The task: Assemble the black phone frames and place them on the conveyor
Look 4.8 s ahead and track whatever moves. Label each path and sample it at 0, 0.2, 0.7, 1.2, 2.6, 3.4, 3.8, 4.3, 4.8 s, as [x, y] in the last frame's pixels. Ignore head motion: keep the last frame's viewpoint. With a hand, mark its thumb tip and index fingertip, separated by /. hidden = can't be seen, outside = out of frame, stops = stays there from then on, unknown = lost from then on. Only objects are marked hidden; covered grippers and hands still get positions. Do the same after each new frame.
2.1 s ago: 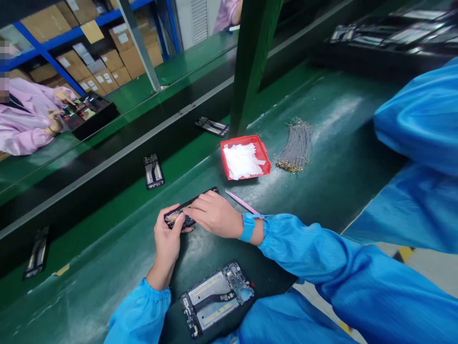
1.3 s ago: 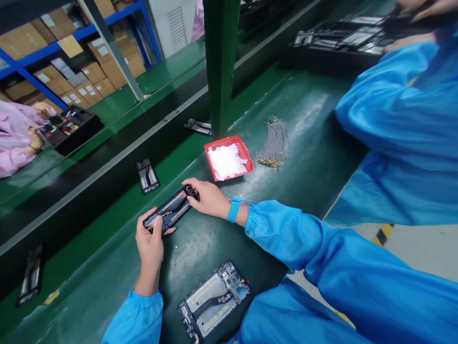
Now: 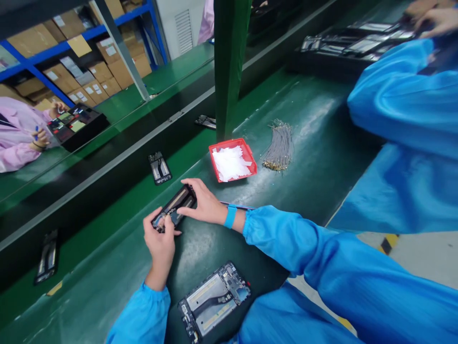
black phone frame: [174, 208] [177, 217] [182, 223] [186, 234] [181, 236] [173, 215] [143, 200] [135, 193] [135, 193]
black phone frame: [47, 256] [47, 256] [47, 256] [47, 256] [47, 256] [47, 256] [47, 256] [69, 234] [123, 258]
left hand: [170, 216]/[159, 211] [164, 217]/[158, 213] [169, 218]/[166, 208] [185, 223]/[177, 212] [175, 219]/[169, 213] [167, 220]/[167, 203] [136, 207]/[134, 201] [97, 234]/[77, 233] [172, 220]/[179, 221]
right hand: [178, 210]/[181, 183] [186, 192]/[185, 175] [188, 214]/[186, 213] [182, 220]/[179, 210] [180, 223]/[173, 213] [182, 209]/[178, 207] [179, 217]/[175, 206] [176, 224]/[177, 224] [186, 217]/[185, 222]

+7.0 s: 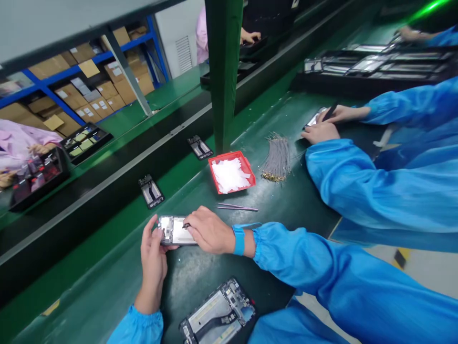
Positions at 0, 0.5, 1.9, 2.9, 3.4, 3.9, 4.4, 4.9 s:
black phone frame: [179, 230] [184, 232] [184, 230] [171, 223] [178, 221] [184, 224] [182, 238] [180, 243]
left hand: [164, 228]/[157, 216] [168, 231]/[166, 226] [183, 232]/[173, 224] [160, 225]/[154, 220] [172, 232]/[161, 225] [180, 238]/[169, 231] [175, 233]/[169, 226] [180, 234]/[170, 222]
right hand: [187, 229]/[185, 230] [187, 231]/[178, 228] [186, 233]/[182, 228] [191, 211]/[185, 195] [186, 215]/[185, 194] [178, 232]/[184, 201] [183, 231]/[179, 218] [181, 236]/[181, 221]

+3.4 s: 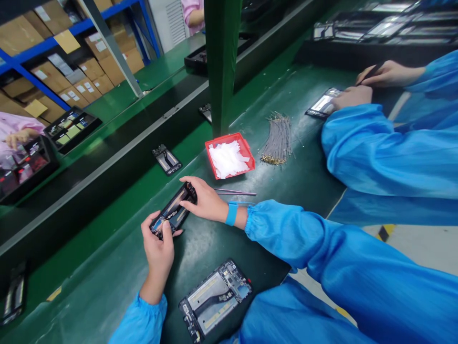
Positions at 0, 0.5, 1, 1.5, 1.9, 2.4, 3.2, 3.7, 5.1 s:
black phone frame: [173, 209] [178, 213] [178, 226] [171, 233] [174, 239] [168, 240] [165, 212] [121, 200] [125, 186]
black phone frame: [215, 300] [215, 300] [215, 300] [215, 300] [215, 300] [215, 300] [215, 300] [215, 300] [159, 215]
left hand: [168, 220]/[156, 213] [177, 225]/[165, 219] [171, 220]/[165, 214] [177, 221]/[165, 210] [181, 225]/[171, 214] [177, 223]/[170, 218] [168, 217]/[166, 208] [138, 207]/[118, 199] [156, 217]/[158, 214]
right hand: [182, 203]/[180, 181] [174, 220]/[179, 188] [180, 218]/[175, 206] [177, 224]/[177, 209] [178, 222]/[177, 216] [181, 225]/[176, 219] [179, 212]/[179, 209] [212, 290]/[197, 270] [183, 233]/[175, 228]

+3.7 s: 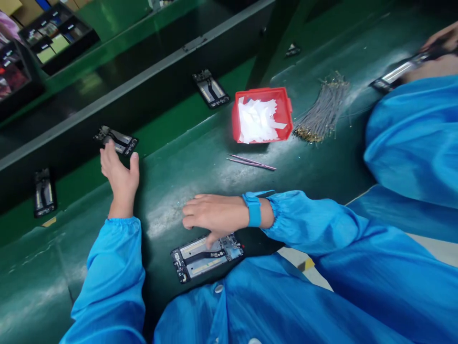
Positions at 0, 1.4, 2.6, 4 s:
black phone frame: [117, 140] [174, 76] stops
black phone frame: [208, 256] [162, 167] [165, 180] [187, 179]
left hand: [136, 156]/[112, 142] [158, 169]/[159, 167] [148, 170]/[154, 166] [181, 184]/[172, 172]
right hand: [202, 244]/[191, 226] [183, 191]/[176, 185] [194, 183]/[174, 190] [187, 184]/[181, 181]

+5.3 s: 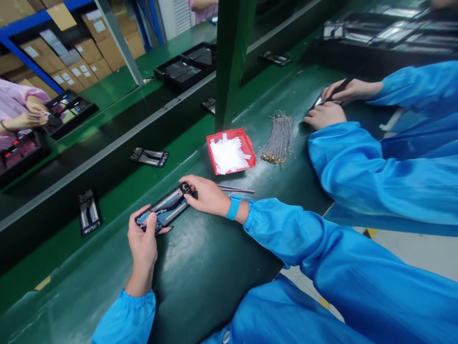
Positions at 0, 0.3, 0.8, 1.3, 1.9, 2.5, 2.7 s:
black phone frame: [166, 207] [170, 208] [173, 214] [177, 221] [182, 236] stops
left hand: [155, 212]/[148, 207] [163, 217]/[153, 211] [169, 223]/[156, 218] [168, 219]/[160, 206] [181, 222]/[172, 212] [175, 222]/[169, 215] [176, 223]/[171, 218]
right hand: [188, 194]/[180, 182] [183, 198]/[179, 183] [172, 217]/[177, 189] [180, 210]/[176, 209] [179, 219]/[174, 207] [178, 225]/[169, 214] [178, 225]/[173, 217]

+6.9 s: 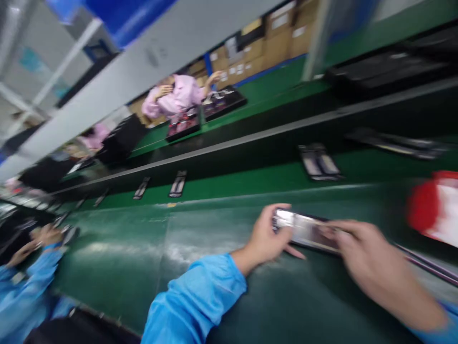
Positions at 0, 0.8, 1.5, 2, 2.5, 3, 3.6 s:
black phone frame: [309, 231] [315, 224] [315, 224] [298, 208] [303, 211] [311, 220] [297, 226]
left hand: [305, 236]/[289, 209] [309, 227]/[292, 208] [308, 225]/[291, 209] [283, 202]/[271, 193] [294, 210]/[279, 198] [305, 226]/[288, 210] [292, 216]/[282, 207]
right hand: [336, 232]/[326, 231] [318, 229]/[312, 223] [317, 230]/[305, 222] [341, 216]/[339, 195] [340, 215]/[339, 194] [304, 221]/[337, 196] [309, 224]/[314, 214]

